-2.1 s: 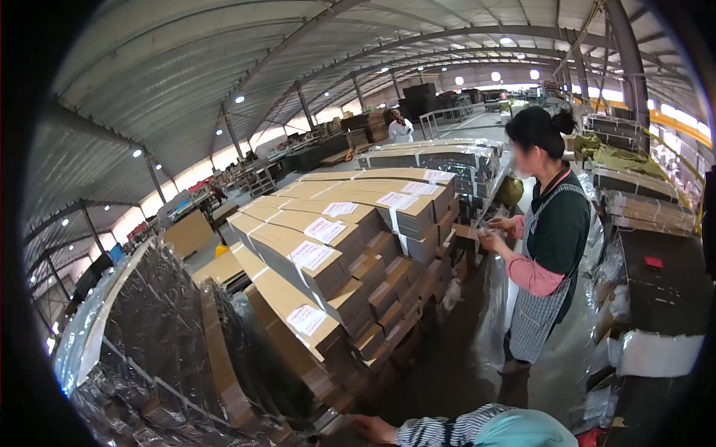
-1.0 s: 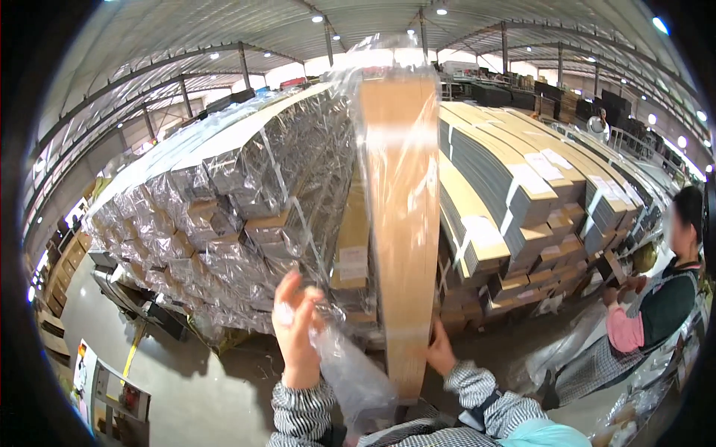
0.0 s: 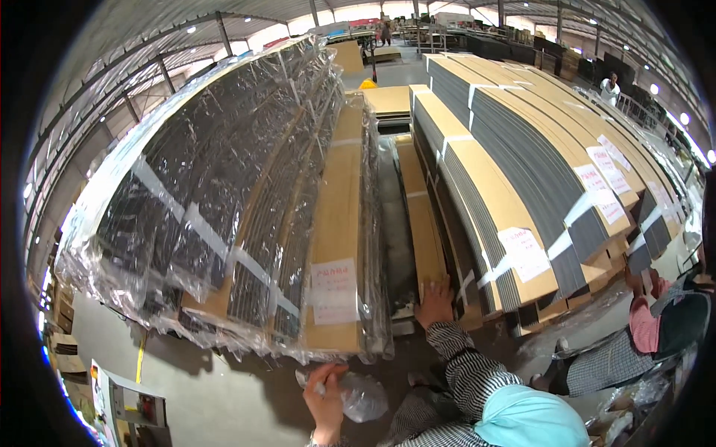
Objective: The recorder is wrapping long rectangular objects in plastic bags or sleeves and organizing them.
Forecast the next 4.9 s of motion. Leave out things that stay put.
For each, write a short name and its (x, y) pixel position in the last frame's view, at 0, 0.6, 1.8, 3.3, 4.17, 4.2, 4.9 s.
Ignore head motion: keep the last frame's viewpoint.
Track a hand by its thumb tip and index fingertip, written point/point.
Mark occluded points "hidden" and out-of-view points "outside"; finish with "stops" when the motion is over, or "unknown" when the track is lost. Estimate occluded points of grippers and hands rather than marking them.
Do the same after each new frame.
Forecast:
long strapped cardboard bundle: (423, 223) (438, 292) (438, 292) (421, 260) (426, 409) (424, 415) (426, 439)
bunch of clear plastic sleeves: (358, 397) (411, 444) (422, 424) hidden hidden hidden (395, 438)
left hand: (334, 374)/(333, 364) (388, 416)/(392, 393) (426, 403)/(420, 401) (408, 357)/(405, 347) (399, 427)/(389, 407) (398, 429)/(387, 407) (388, 434)/(394, 431)
right hand: (419, 304)/(432, 277) (420, 441)/(427, 426) (467, 399)/(468, 396) (448, 356)/(445, 346) (449, 411)/(450, 400) (450, 410)/(452, 400) (458, 407)/(458, 401)

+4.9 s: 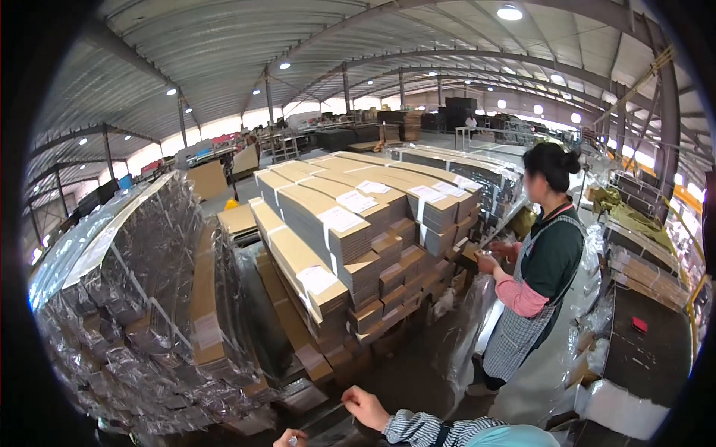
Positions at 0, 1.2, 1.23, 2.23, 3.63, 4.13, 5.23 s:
long strapped cardboard bundle: (330, 430) (232, 272) (236, 265) (187, 271) stops
long strapped cardboard bundle: (285, 313) hidden hidden (279, 315) (297, 340) (297, 340) (285, 320)
bunch of clear plastic sleeves: (308, 439) outside (243, 444) (271, 412) outside (337, 433) (334, 409)
left hand: (299, 435)/(302, 432) (205, 427)/(195, 419) (206, 430)/(196, 422) (238, 402)/(235, 395) outside (333, 418)/(334, 417) (311, 392)/(314, 392)
right hand: (345, 401)/(343, 397) (231, 218)/(229, 225) (224, 226)/(222, 235) (313, 390)/(312, 365) (376, 424)/(381, 428) (364, 405)/(362, 408) (347, 385)/(346, 383)

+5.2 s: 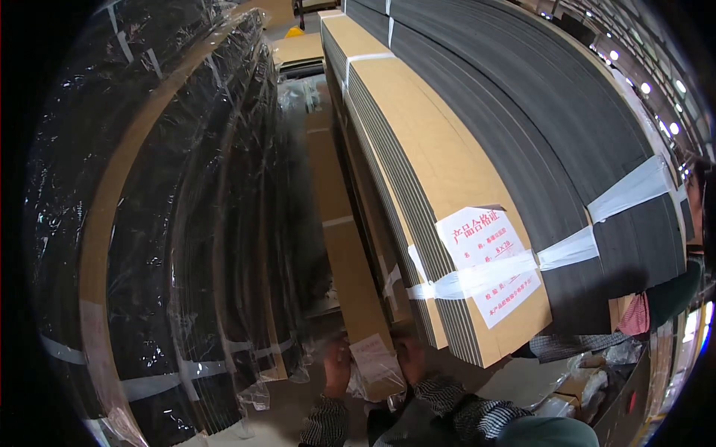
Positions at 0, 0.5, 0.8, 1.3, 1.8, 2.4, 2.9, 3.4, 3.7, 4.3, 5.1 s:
long strapped cardboard bundle: (340, 240) (316, 211) (301, 192) (269, 151) (269, 379) outside outside (283, 344) (167, 228) (43, 170) (43, 170)
bunch of clear plastic sleeves: (371, 382) hidden hidden hidden hidden hidden outside hidden outside outside hidden
left hand: (348, 349)/(351, 347) (394, 326)/(396, 326) (366, 335)/(369, 332) (326, 390)/(331, 379) (327, 425)/(319, 409) outside/(301, 438) outside unknown
right hand: (399, 348)/(398, 342) (491, 316)/(493, 307) (455, 318)/(458, 306) (373, 369)/(373, 358) (370, 408)/(363, 402) (381, 437)/(378, 425) outside/(419, 430) (354, 434)/(376, 385) outside/(181, 14) unknown

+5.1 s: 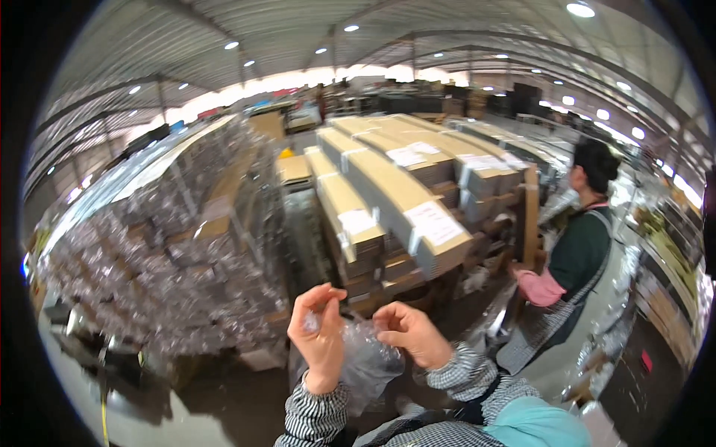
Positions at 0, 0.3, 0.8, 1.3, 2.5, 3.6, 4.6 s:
long strapped cardboard bundle: (386, 190) (386, 190) (386, 190) (386, 190) (391, 229) (383, 332) hidden
bunch of clear plastic sleeves: (367, 360) (416, 357) (455, 335) (446, 292) (412, 306) (399, 383) (389, 364)
left hand: (333, 299)/(328, 288) (385, 323)/(377, 326) (420, 295)/(417, 315) (419, 273)/(422, 276) (395, 260)/(399, 262) (379, 362)/(366, 353) (367, 364)/(372, 364)
right hand: (380, 335)/(376, 322) (452, 307)/(454, 305) (507, 271)/(502, 291) (469, 243)/(470, 244) (443, 239)/(439, 246) (416, 328)/(409, 328) (420, 345)/(417, 344)

